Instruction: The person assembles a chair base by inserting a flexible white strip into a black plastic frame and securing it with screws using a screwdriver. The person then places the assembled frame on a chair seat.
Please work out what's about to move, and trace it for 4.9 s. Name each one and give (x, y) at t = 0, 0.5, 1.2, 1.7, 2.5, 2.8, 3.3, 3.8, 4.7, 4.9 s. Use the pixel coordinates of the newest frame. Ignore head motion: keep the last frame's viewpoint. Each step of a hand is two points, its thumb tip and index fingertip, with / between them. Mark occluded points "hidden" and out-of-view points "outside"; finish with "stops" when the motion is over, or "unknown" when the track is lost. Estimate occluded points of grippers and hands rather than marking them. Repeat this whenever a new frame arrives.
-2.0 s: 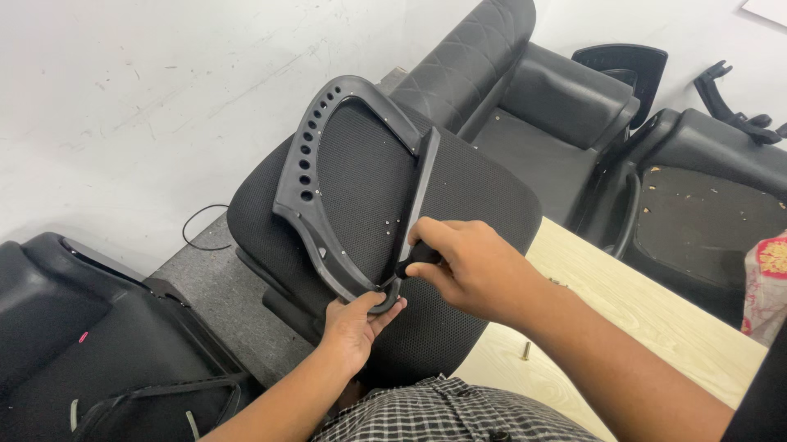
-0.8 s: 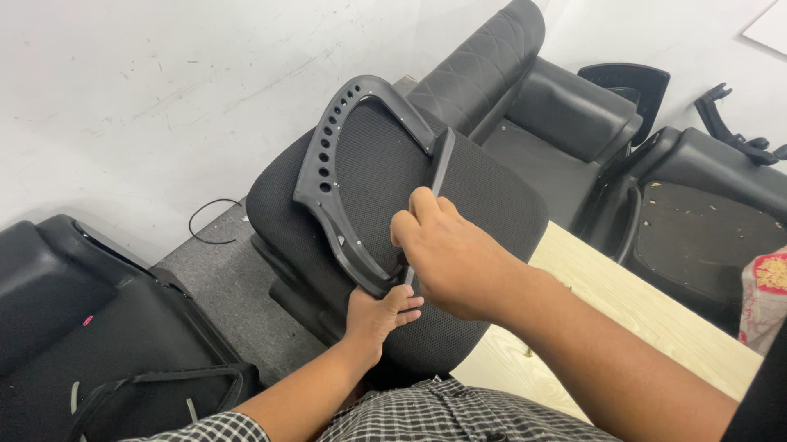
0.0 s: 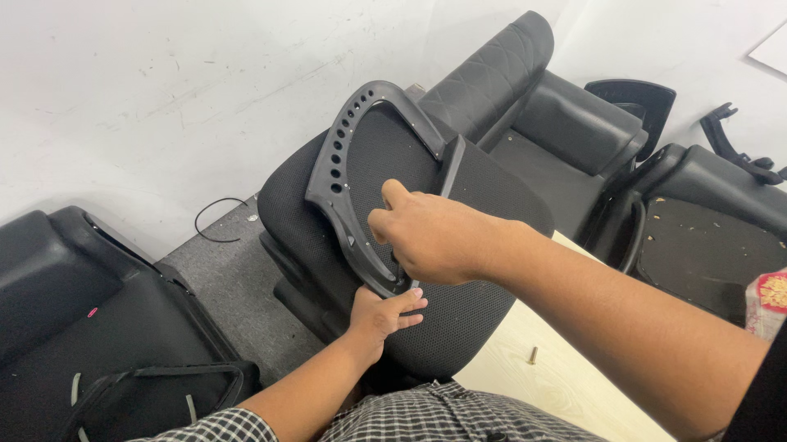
black-handled screwdriver: (410, 256) (410, 258) (437, 266) (436, 266) (435, 268) (435, 267) (405, 268) (421, 259) (418, 261) (413, 260)
right hand: (399, 244)/(391, 238) (413, 260)/(413, 246) (448, 281)/(441, 252) (449, 282)/(440, 256) (446, 283)/(446, 263) (444, 280)/(443, 260) (420, 271)/(410, 255) (425, 259)/(428, 238) (417, 264)/(429, 242) (411, 271)/(430, 251)

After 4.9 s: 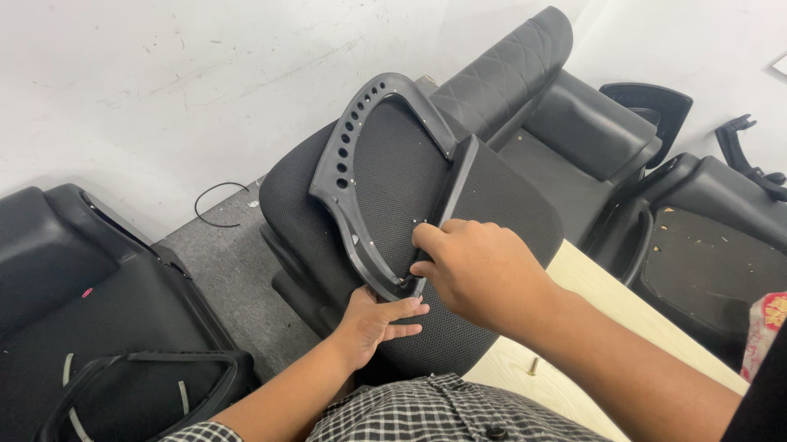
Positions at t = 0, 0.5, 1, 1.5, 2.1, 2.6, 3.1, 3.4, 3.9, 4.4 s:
black-handled screwdriver: (418, 263) (417, 255) (410, 246) (411, 256) hidden hidden hidden hidden hidden hidden
left hand: (417, 298)/(411, 289) (421, 300)/(414, 291) (419, 302)/(413, 290) (419, 301)/(414, 292) (421, 297)/(417, 292) (424, 300)/(413, 296) (431, 289)/(419, 298) (420, 295)/(414, 301) stops
right hand: (415, 274)/(436, 254) (410, 243)/(422, 228) (401, 230)/(404, 220) (418, 254)/(413, 244) (436, 284)/(435, 268) (423, 276)/(427, 253) (412, 251)/(440, 248) (417, 277)/(419, 255) (413, 280)/(411, 260) (416, 286)/(421, 267)

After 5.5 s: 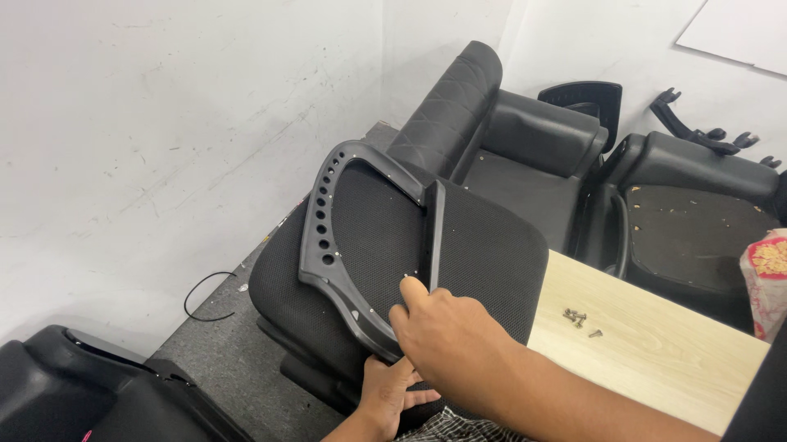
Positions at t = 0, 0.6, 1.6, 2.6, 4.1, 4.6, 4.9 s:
left hand: (427, 342)/(429, 356) (428, 341)/(423, 357) (433, 348)/(427, 354) (422, 344)/(423, 360) (410, 335)/(395, 346) (419, 337)/(370, 354) (422, 336)/(376, 348)
right hand: (430, 353)/(425, 330) (435, 345)/(431, 326) (423, 344)/(415, 317) (411, 334)/(409, 322) (408, 370)/(407, 332) (415, 321)/(412, 307) (425, 345)/(412, 323)

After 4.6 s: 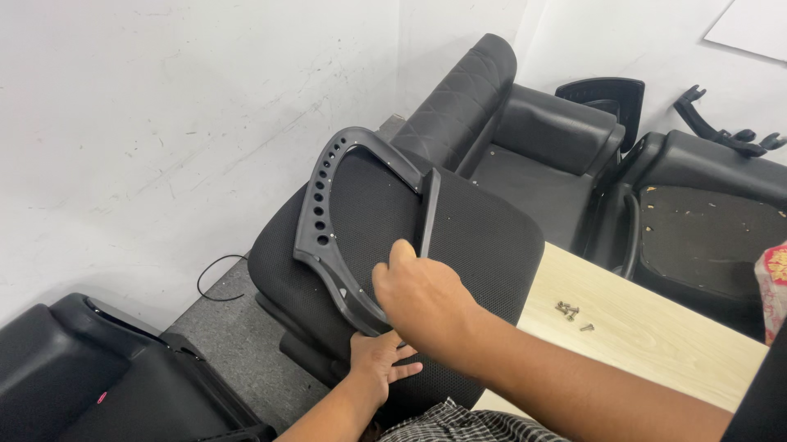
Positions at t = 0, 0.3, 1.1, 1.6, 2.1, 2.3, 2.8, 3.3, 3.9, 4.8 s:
black plastic frame with row of holes: (323, 254) (323, 254) (324, 253) (321, 255) (322, 253) (321, 251) (316, 255) (314, 256) (326, 262) (355, 263)
black-handled screwdriver: hidden hidden (398, 305) (406, 300) (414, 295) (417, 293) (452, 257) (477, 252) (460, 249) (458, 258)
left hand: (416, 322)/(368, 338) (418, 321)/(374, 332) (416, 324)/(412, 330) (414, 328)/(408, 330) (412, 328)/(409, 331) (406, 319)/(406, 330) (392, 331)/(397, 334) (350, 296)/(341, 312) (360, 303)/(345, 302) (395, 306)/(396, 300)
right hand: (409, 303)/(406, 290) (417, 326)/(405, 305) (411, 301)/(406, 279) (403, 313)/(407, 294) (391, 301)/(422, 293) (420, 274)/(431, 267) (493, 259)/(471, 270) (498, 271)/(483, 277) (460, 290)/(478, 274) (463, 288)/(479, 281)

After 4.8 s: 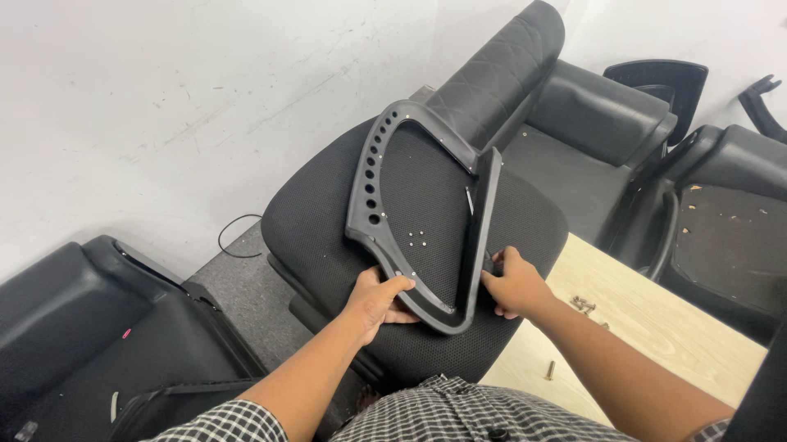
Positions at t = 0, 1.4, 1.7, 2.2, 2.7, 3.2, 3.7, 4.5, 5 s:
black plastic frame with row of holes: (374, 233) (371, 229) (378, 211) (372, 234) (378, 257) (380, 321) outside outside outside
black-handled screwdriver: (480, 239) (401, 222) (365, 216) (339, 240) (341, 267) (328, 322) (354, 409) outside outside
left hand: (409, 280)/(412, 275) (418, 219)/(427, 241) (385, 216)/(383, 240) (377, 242)/(368, 253) (384, 262)/(371, 271) (351, 295)/(362, 314) (410, 385)/(393, 383) outside outside
right hand: (481, 270)/(498, 264) (432, 275)/(438, 279) (453, 288)/(455, 273) (454, 283)/(492, 262) (475, 296)/(477, 277) (491, 332)/(486, 300) (549, 401)/(534, 361) outside/(647, 422) (724, 438)/(681, 414)

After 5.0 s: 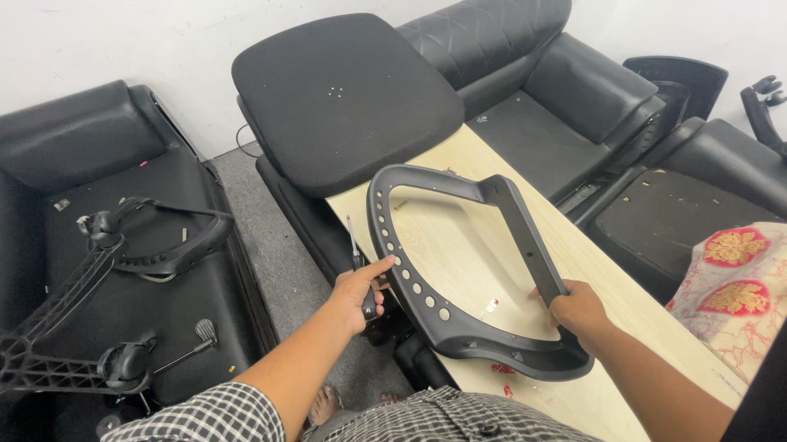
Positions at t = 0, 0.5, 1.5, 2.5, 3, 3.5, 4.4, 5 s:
black plastic frame with row of holes: (453, 329) (483, 359) (517, 362) hidden hidden hidden hidden hidden
black-handled screwdriver: (358, 262) (379, 289) (397, 261) (308, 152) (300, 135) (305, 138) (310, 151) (297, 148)
left hand: (393, 260)/(389, 273) (418, 304)/(406, 308) (430, 276)/(424, 281) (320, 155)/(317, 168) (306, 137)/(312, 159) (306, 135)/(316, 155) (315, 151)/(322, 169) (291, 145)/(310, 171)
right hand: (558, 315)/(535, 299) (552, 289)/(541, 270) (461, 260)/(455, 251) (302, 161)/(298, 162) (300, 158)/(296, 153) (307, 159)/(303, 159) (312, 168)/(310, 170) (303, 163)/(301, 169)

